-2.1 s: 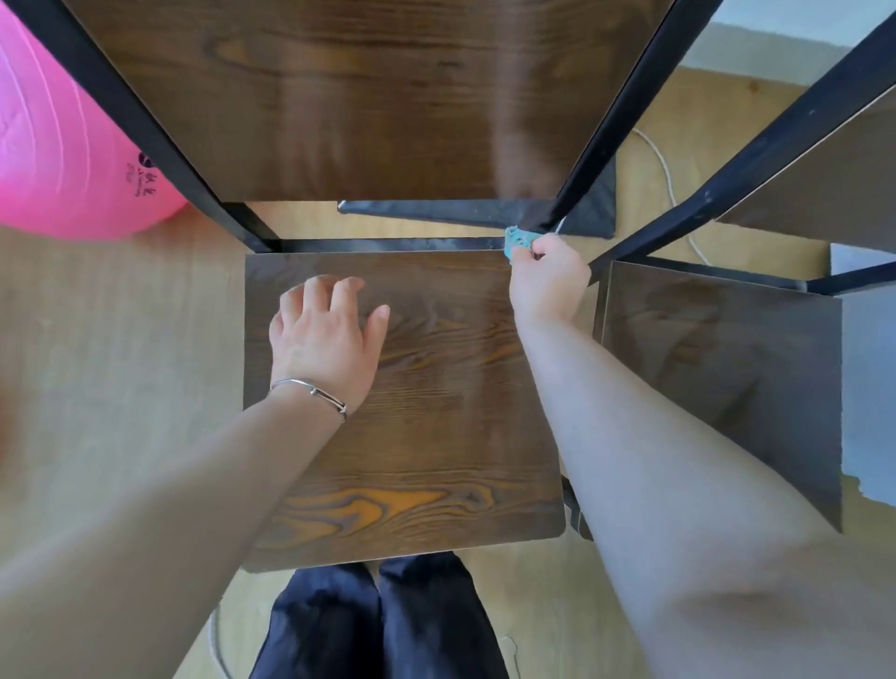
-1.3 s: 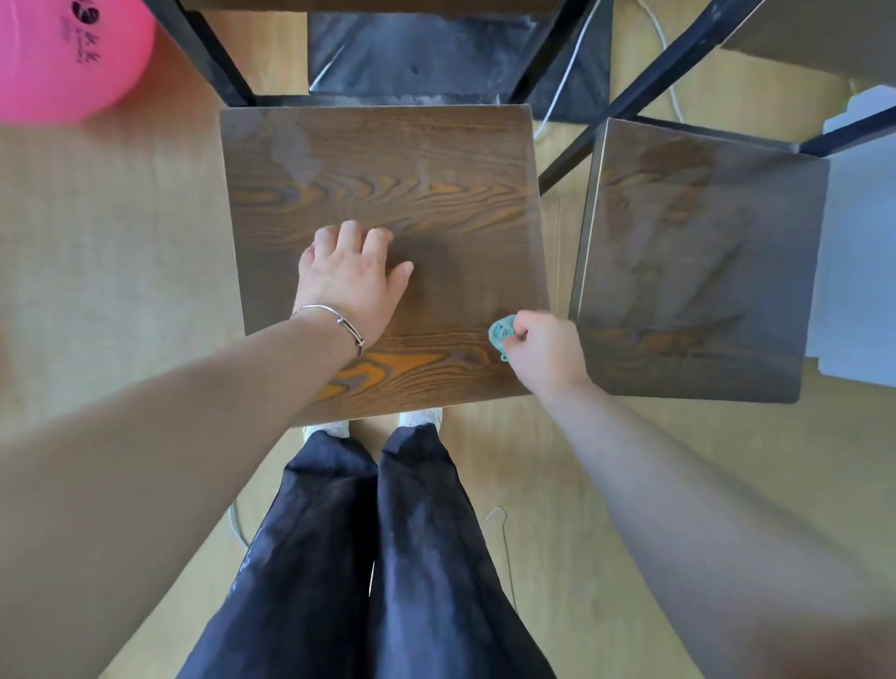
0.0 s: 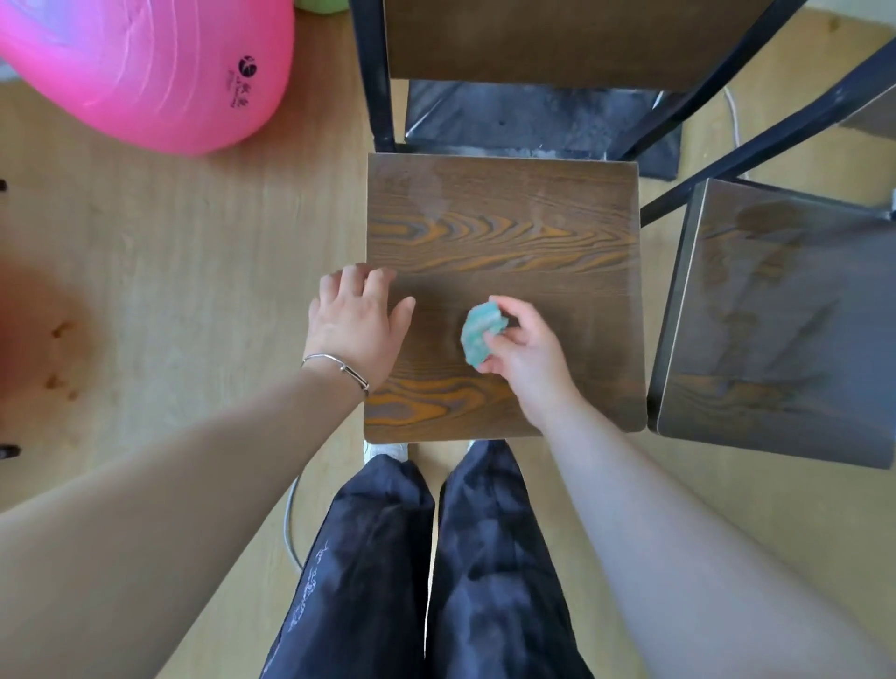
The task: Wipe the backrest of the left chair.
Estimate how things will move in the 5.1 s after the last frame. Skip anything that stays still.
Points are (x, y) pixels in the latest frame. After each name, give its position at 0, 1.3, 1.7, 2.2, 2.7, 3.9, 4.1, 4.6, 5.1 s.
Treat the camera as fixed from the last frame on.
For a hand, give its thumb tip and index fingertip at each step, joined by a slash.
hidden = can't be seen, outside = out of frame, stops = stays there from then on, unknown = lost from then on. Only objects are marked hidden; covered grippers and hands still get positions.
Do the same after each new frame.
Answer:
small crumpled teal cloth: (482, 332) (591, 170) (593, 137) (577, 146) (560, 151) (403, 228) (394, 156) (393, 270) (411, 236)
left hand: (406, 296)/(384, 276) (515, 196)/(488, 181) (523, 179)/(497, 164) (523, 171)/(498, 156) (479, 170)/(454, 154) (360, 214)/(333, 189) (348, 223)/(322, 199) (336, 244)/(314, 221) (340, 276)/(323, 251)
right hand: (488, 338)/(485, 304) (595, 179)/(601, 150) (597, 153)/(595, 123) (590, 158)/(588, 133) (565, 146)/(562, 140) (425, 242)/(410, 232) (404, 175)/(402, 159) (413, 290)/(414, 289) (431, 239)/(409, 229)

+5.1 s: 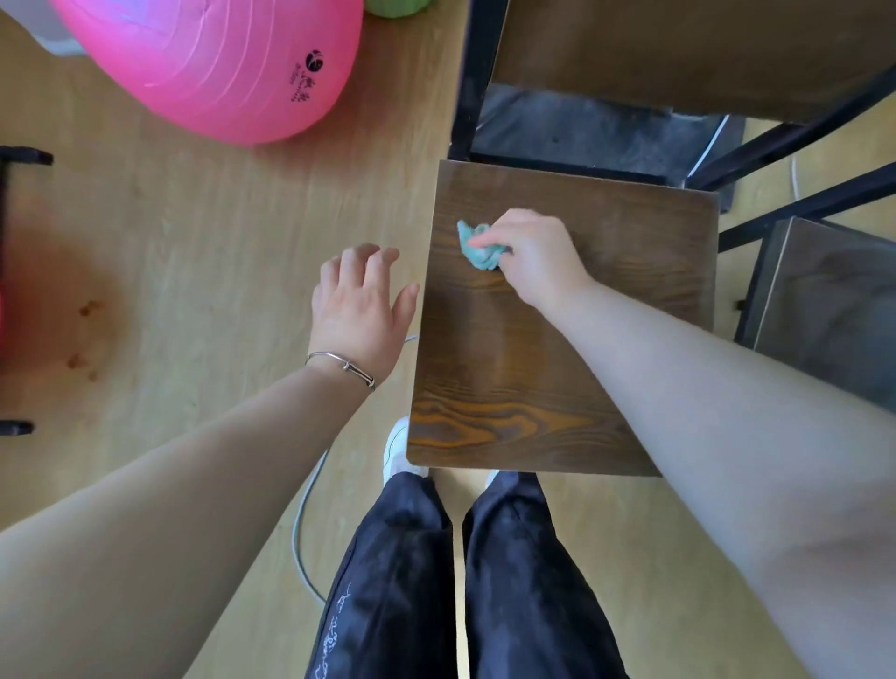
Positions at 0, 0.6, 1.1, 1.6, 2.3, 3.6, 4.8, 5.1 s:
small crumpled teal cloth: (479, 248) (529, 351) (543, 399) (610, 382) (565, 440) (609, 447) (430, 392) (405, 421)
left hand: (407, 284)/(389, 256) (422, 389)/(398, 359) (464, 418)/(441, 385) (462, 402)/(433, 368) (459, 447)/(435, 405) (485, 429)/(474, 388) (344, 436)/(331, 395) (356, 417)/(343, 378)
right hand: (500, 253)/(477, 241) (552, 376)/(524, 353) (569, 419)/(537, 404) (635, 413)/(604, 385) (587, 477)/(559, 442) (630, 486)/(612, 445) (460, 421)/(430, 389) (428, 438)/(404, 424)

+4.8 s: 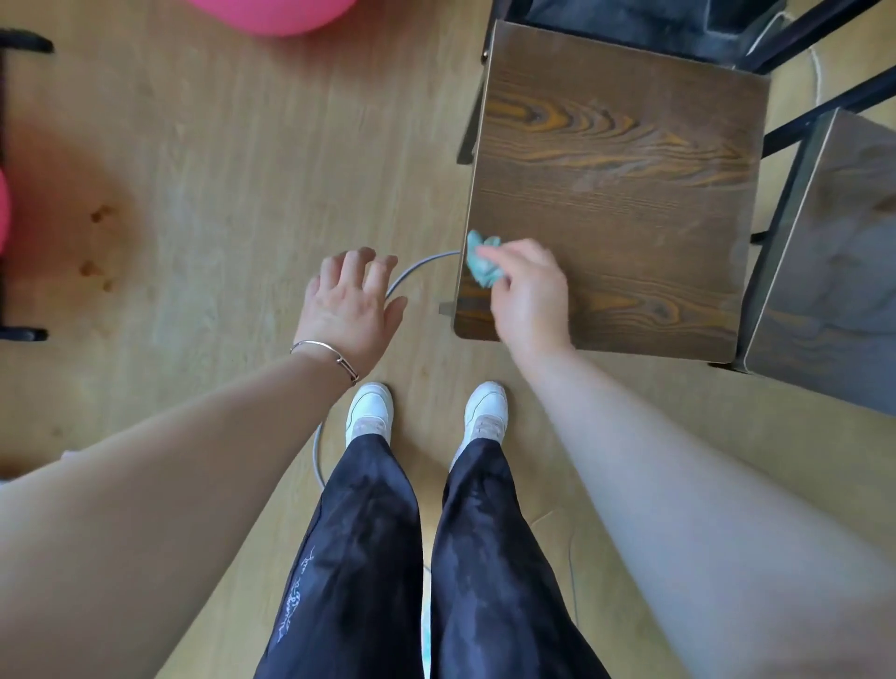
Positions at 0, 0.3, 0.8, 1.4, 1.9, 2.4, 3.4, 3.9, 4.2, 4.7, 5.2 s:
small crumpled teal cloth: (483, 259) (456, 290) (596, 311) (420, 360) (660, 326) hidden hidden hidden hidden hidden outside
left hand: (398, 299)/(383, 261) (411, 281)/(395, 246) (425, 302)/(413, 268) (401, 315)/(385, 275) (426, 275)/(391, 173) unknown
right hand: (512, 288)/(483, 257) (480, 306)/(455, 295) (608, 346)/(594, 306) (440, 372)/(413, 351) (698, 385)/(662, 301) unknown

